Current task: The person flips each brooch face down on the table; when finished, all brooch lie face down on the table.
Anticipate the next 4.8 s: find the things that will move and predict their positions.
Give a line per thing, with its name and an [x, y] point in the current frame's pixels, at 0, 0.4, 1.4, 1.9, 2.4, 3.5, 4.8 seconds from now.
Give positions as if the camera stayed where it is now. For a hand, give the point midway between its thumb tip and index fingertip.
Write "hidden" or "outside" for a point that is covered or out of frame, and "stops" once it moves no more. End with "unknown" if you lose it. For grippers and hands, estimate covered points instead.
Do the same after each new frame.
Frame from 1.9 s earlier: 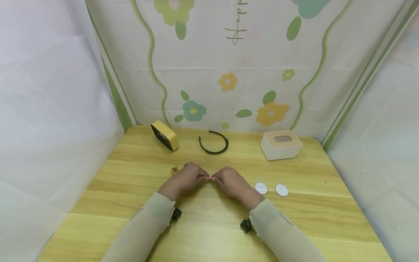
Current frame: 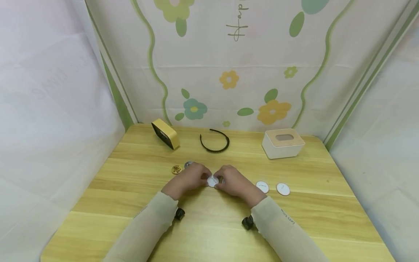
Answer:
left hand: [210, 183] [192, 177] [195, 181] [196, 181] [196, 181] [194, 176] [195, 182]
right hand: [214, 183] [214, 183] [214, 183] [213, 183] [200, 183] [200, 175] [199, 182]

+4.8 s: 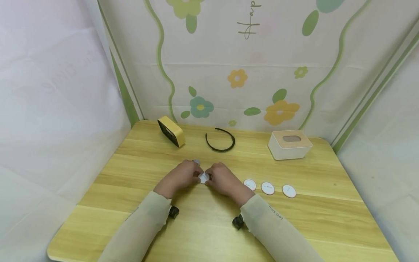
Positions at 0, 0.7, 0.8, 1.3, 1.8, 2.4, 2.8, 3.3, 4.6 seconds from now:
blue-gray round brooch with white back: [195, 162] [195, 162] [195, 162] [196, 163] [195, 168] [190, 178] [187, 178] [187, 178] [186, 174]
left hand: [201, 181] [194, 162] [194, 161] [196, 167] [195, 172] [190, 183] [187, 184] [184, 182] [183, 177]
right hand: [205, 181] [205, 181] [205, 181] [205, 182] [205, 180] [205, 180] [205, 181] [201, 179] [187, 178]

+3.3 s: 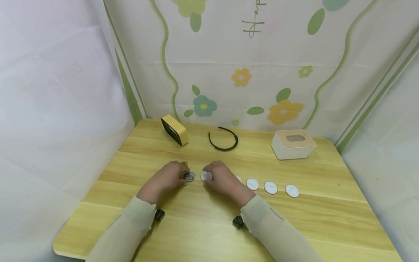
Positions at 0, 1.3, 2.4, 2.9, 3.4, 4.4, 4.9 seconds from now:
gold round brooch with white back: [185, 164] [185, 164] [185, 164] [185, 164] [185, 164] [181, 167] [174, 172]
left hand: [187, 180] [186, 175] [186, 179] [186, 180] [184, 164] [180, 168] [173, 172]
right hand: [203, 177] [190, 176] [192, 178] stops

